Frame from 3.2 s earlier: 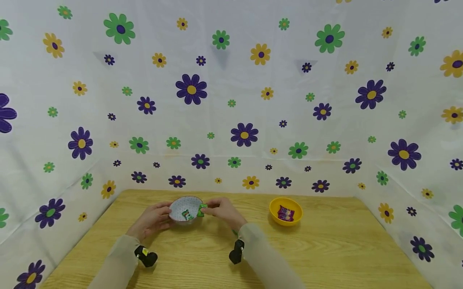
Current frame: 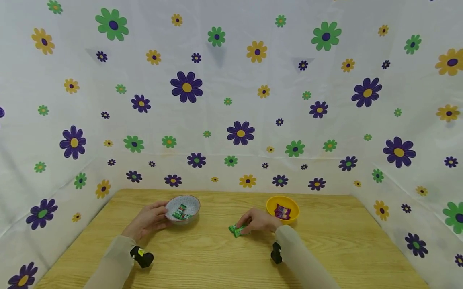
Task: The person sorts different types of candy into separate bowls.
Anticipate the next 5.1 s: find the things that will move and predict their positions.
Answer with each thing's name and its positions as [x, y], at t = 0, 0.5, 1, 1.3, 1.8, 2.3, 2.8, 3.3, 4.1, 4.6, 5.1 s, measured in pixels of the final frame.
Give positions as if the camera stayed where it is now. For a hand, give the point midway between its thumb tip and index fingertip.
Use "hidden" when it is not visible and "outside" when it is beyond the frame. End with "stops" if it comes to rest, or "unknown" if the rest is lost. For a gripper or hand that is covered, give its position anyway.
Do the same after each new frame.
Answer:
green wrapped candy: [234, 230] [236, 231] [234, 229] [234, 226] [229, 216] [216, 211] [200, 208] [190, 209] [187, 215] stops
right hand: [232, 225] [232, 227] [231, 224] [231, 221] [223, 212] [210, 207] [195, 204] [187, 204] [190, 207] [198, 206] [212, 205]

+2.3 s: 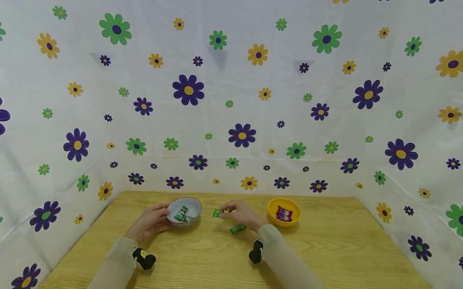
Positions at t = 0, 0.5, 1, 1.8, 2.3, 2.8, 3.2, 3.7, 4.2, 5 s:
green wrapped candy: [218, 213] [202, 210] [191, 210] [188, 217] stops
right hand: [212, 209] [197, 206] [189, 206] [191, 208] [199, 207] [213, 207] [223, 211] [228, 217] [232, 219] [232, 223]

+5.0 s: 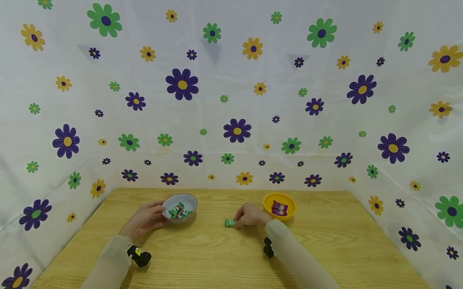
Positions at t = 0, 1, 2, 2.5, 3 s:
green wrapped candy: [231, 223] [230, 222] [204, 204] [187, 211] [184, 212]
right hand: [227, 219] [227, 217] [202, 203] [188, 203] [184, 208]

